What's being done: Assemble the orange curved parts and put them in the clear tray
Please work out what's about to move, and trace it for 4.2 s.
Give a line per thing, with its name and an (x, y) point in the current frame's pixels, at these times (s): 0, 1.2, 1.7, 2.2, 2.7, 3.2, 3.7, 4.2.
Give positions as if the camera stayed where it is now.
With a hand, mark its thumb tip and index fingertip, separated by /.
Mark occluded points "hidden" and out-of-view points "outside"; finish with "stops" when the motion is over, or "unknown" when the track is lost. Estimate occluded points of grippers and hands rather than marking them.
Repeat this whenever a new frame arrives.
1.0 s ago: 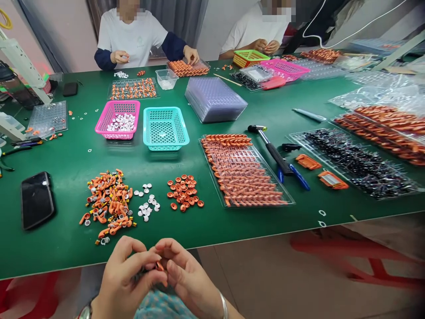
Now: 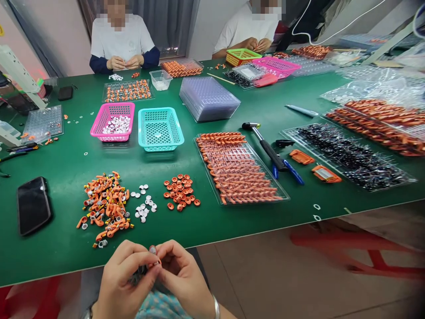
orange curved earphone part: (158, 261) (158, 262) (159, 263) (160, 265) (162, 270) (156, 265) (157, 263) (156, 260)
left hand: (155, 263)/(161, 263) (151, 268)/(155, 268) (153, 264)/(156, 267) (155, 264)/(153, 271) (159, 266)/(161, 266) (150, 265)/(158, 261) (147, 265)/(159, 259) (147, 266)/(160, 258)
right hand: (148, 278)/(157, 261) (151, 270)/(155, 262) (157, 265)/(159, 266) (156, 264)/(153, 266) (161, 262)/(155, 268) (163, 273)/(159, 264) (158, 271)/(158, 266) (162, 264)/(156, 262)

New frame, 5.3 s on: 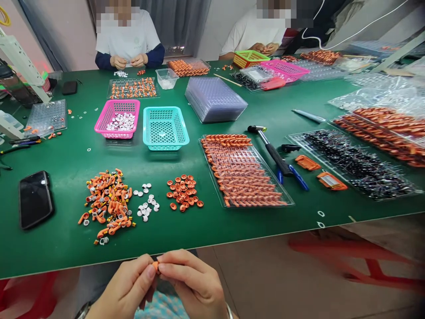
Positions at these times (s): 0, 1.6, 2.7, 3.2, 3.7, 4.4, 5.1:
orange curved earphone part: (156, 266) (158, 275) hidden hidden (169, 248) hidden hidden
left hand: (157, 265)/(151, 296) (159, 281)/(159, 302) unknown
right hand: (168, 272)/(156, 271) (162, 279)/(160, 280) unknown

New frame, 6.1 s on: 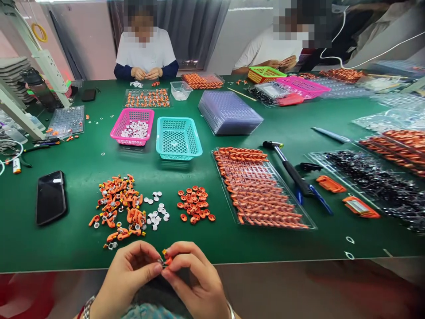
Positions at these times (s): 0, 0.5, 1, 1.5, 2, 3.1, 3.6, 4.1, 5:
orange curved earphone part: (167, 261) (165, 262) (180, 285) (175, 296) (191, 313) (172, 318) (192, 312) (172, 299) (171, 302)
left hand: (164, 267)/(160, 262) (153, 271)/(161, 269) (166, 279)/(161, 281) (167, 287)/(159, 297) (156, 286)/(164, 304) (157, 298)/outside (149, 284)/(156, 306) (166, 294)/(166, 301) (168, 299)/(167, 311)
right hand: (168, 270)/(169, 272) (171, 264)/(163, 261) (173, 279)/(166, 283) (172, 290)/(167, 297) (179, 300)/(171, 305) outside (184, 299)/(174, 302) (182, 303)/(171, 306) (180, 308)/(169, 312)

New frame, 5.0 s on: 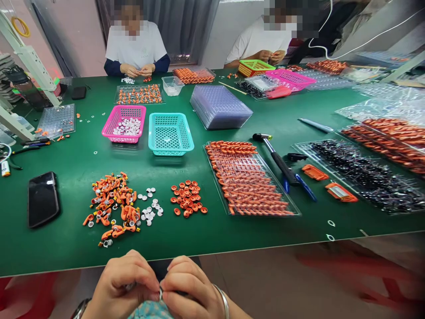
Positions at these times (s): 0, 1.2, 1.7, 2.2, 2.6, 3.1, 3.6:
orange curved earphone part: (164, 294) (186, 305) (188, 303) (184, 276) (198, 264) (182, 243) (173, 248)
small white disc: hidden hidden hidden hidden (149, 216) (159, 230) (160, 246)
left hand: (160, 291)/(160, 303) (148, 285)/(145, 298) (148, 289)/(163, 286) (152, 255)/(156, 256) (150, 217)/(151, 217) (155, 234)/(161, 233) (154, 249)/(159, 242)
right hand: (172, 299)/(162, 303) (177, 296)/(166, 297) (178, 290)/(169, 294) (188, 277)/(178, 280) (188, 258)/(185, 263) (175, 242)/(174, 249) (167, 246)/(169, 255)

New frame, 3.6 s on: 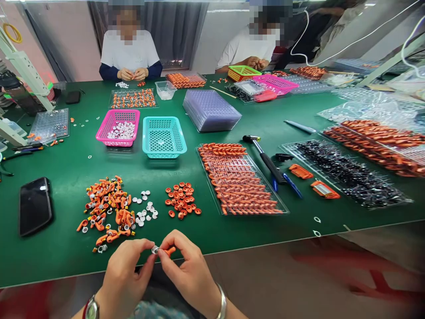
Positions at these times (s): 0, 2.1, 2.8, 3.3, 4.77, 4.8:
orange curved earphone part: (168, 252) (149, 256) (163, 255) (190, 253) (178, 257) (178, 257)
small white disc: (155, 250) (138, 253) (155, 250) (176, 248) (165, 253) (165, 253)
left hand: (149, 253)/(153, 246) (140, 249)/(127, 245) (156, 260)/(154, 246) (165, 238)/(169, 242) (163, 259)/(168, 254) (163, 259)/(169, 254)
right hand: (162, 249)/(163, 259) outside/(185, 313) (161, 259)/(162, 253) (181, 248)/(182, 256) (171, 253)/(170, 263) (171, 253)/(170, 264)

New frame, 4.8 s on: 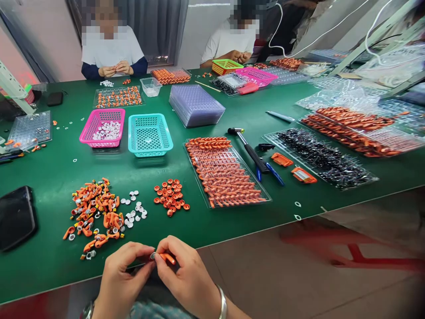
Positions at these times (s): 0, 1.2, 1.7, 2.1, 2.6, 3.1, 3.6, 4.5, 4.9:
orange curved earphone part: (167, 258) (166, 264) (167, 263) (152, 264) (156, 275) (153, 277) (155, 280) (154, 282) (152, 281)
left hand: (152, 261)/(157, 256) (150, 271)/(164, 269) (156, 270)/(159, 264) (149, 267)/(153, 261) (154, 273)/(153, 261) (152, 273)/(152, 262) (141, 275)/(152, 271) (140, 277)/(151, 274) (138, 279)/(151, 274)
right hand: (159, 255)/(159, 265) (150, 275)/(159, 273) (153, 267)/(156, 270) (153, 264)/(151, 266) (157, 269)/(157, 263) (158, 273)/(156, 261) (158, 276)/(155, 269) (157, 277)/(153, 273) (153, 279)/(153, 274)

